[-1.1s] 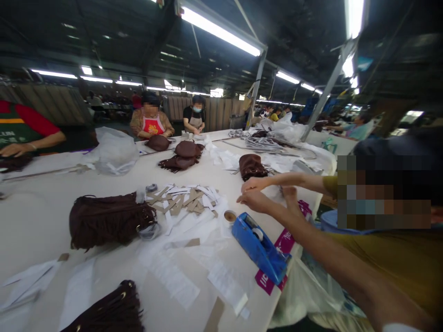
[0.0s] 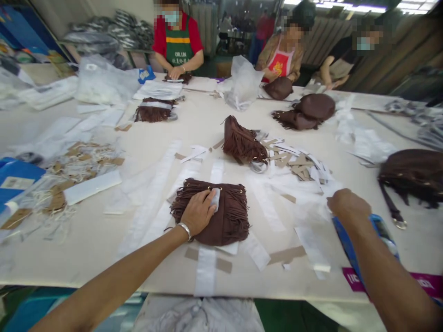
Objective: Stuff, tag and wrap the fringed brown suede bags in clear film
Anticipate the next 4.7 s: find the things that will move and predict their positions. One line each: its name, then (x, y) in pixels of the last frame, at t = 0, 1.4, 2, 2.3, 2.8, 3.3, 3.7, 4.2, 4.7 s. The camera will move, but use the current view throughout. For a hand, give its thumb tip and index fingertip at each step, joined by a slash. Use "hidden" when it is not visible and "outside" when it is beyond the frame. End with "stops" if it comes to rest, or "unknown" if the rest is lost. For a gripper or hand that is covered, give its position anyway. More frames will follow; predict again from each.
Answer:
translucent white wrapping strip: (208, 254) (200, 270) (204, 221) (209, 221) (209, 218) (210, 218) (210, 218) (210, 219) (213, 216)
left hand: (215, 206)/(216, 191) (212, 208)/(212, 194) (211, 208)/(214, 194) (205, 212)/(214, 194) (208, 210)/(213, 194) (207, 204)/(213, 196) (210, 197)/(213, 196) (208, 197)/(212, 195) (213, 200)/(215, 195)
right hand: (319, 184)/(324, 193) (208, 286)/(206, 288) (209, 223)/(211, 231) (212, 212)/(215, 222) (211, 215)/(215, 224) (214, 200)/(217, 207) (216, 197)/(220, 206) (215, 196)/(220, 203) (220, 175)/(222, 180)

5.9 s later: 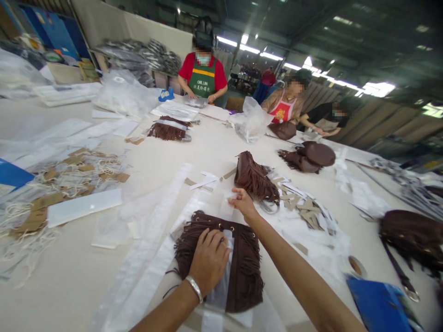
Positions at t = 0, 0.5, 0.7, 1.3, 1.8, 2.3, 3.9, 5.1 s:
translucent white wrapping strip: (224, 266) (224, 266) (224, 268) (222, 264) (222, 266) (220, 264) (221, 256) (223, 265)
left hand: (229, 249)/(231, 242) (229, 249)/(232, 243) (229, 250)/(232, 244) (221, 250)/(226, 245) (219, 246)/(223, 245) (217, 248)/(225, 246) (220, 257)/(219, 249) (222, 261)/(225, 260)
right hand: (229, 198)/(233, 192) (231, 194)/(235, 193) (235, 200)/(237, 203) (230, 257)/(225, 256) (227, 266)/(221, 261) (224, 271)/(221, 262) outside unknown

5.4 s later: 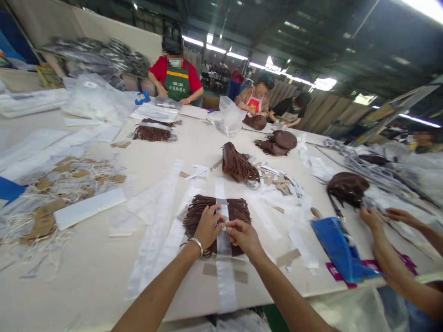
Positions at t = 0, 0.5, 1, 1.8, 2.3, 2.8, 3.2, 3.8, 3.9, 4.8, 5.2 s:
left hand: (221, 224)/(225, 223) (216, 226)/(223, 223) (214, 228)/(222, 223) (220, 226)/(222, 224) (221, 227)/(223, 224) (223, 227)/(225, 224) (224, 222)/(228, 222) (222, 240)/(225, 225) (219, 245)/(221, 230) (225, 242)/(223, 238) (223, 239)/(220, 234)
right hand: (228, 230)/(226, 228) (225, 234)/(224, 233) (223, 234)/(225, 232) (221, 232)/(224, 234) (225, 238)/(230, 236) (225, 249)/(223, 236) (237, 212)/(235, 212) (226, 205)/(224, 199) (227, 202)/(226, 196) (224, 196)/(224, 205) (221, 199)/(224, 208)

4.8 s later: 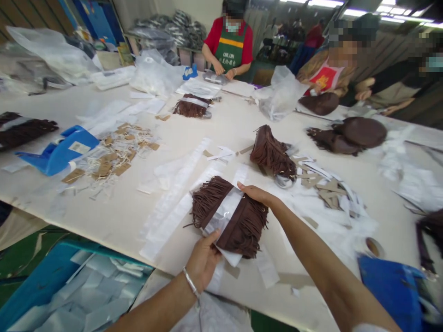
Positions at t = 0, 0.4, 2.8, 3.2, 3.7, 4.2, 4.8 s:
fringed brown suede bag: (228, 217) (229, 215) (174, 125) stops
fringed brown suede bag: (271, 154) (271, 154) (275, 153) (280, 151) (284, 135) (278, 152) (238, 200)
translucent white wrapping strip: (224, 211) (222, 209) (177, 117) stops
left hand: (221, 229)/(222, 225) (220, 226)/(221, 220) (184, 181)/(185, 173) (197, 187)/(201, 177) (220, 218)/(230, 208) (227, 217)/(232, 201) (215, 211)/(206, 190)
right hand: (238, 184)/(238, 194) (234, 186)/(236, 197) (255, 141)/(271, 130) (285, 142)/(282, 136) (303, 123)/(303, 116) (307, 141)/(304, 125) (266, 225)/(279, 205)

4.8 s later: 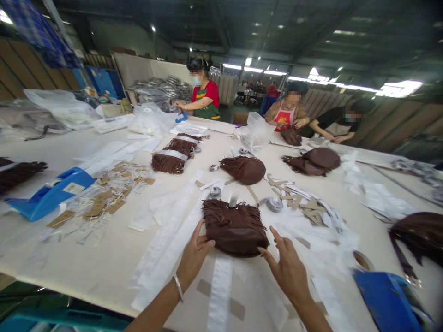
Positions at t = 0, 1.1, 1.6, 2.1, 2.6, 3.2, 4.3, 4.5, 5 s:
fringed brown suede bag: (234, 228) (231, 230) (228, 233) (227, 233) (227, 230) (227, 230) (225, 229) stops
left hand: (215, 239)/(204, 219) (214, 229)/(213, 229) (213, 228)/(210, 225) (217, 239)/(215, 241) (210, 230)/(214, 233) (204, 232)/(210, 238) (223, 263)/(228, 258) (223, 261)/(227, 255) (215, 263)/(220, 260)
right hand: (263, 249)/(270, 227) (252, 247)/(244, 243) (238, 240)/(234, 235) (242, 234)/(236, 230) (234, 252)/(226, 247) (227, 257)/(222, 249) (231, 268)/(224, 264) (225, 249)/(218, 248) (204, 200)/(206, 204)

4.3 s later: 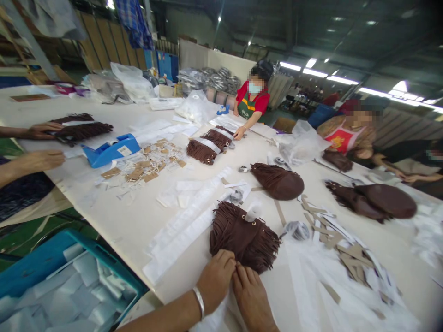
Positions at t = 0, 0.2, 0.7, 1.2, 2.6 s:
left hand: (233, 273)/(240, 270) (232, 269)/(238, 265) (225, 268)/(230, 268) (213, 232)/(220, 230) (230, 270)/(234, 252)
right hand: (239, 280)/(231, 273) (239, 259)/(232, 254) (228, 199)/(228, 203) (227, 197)/(227, 200) (208, 210)/(210, 195)

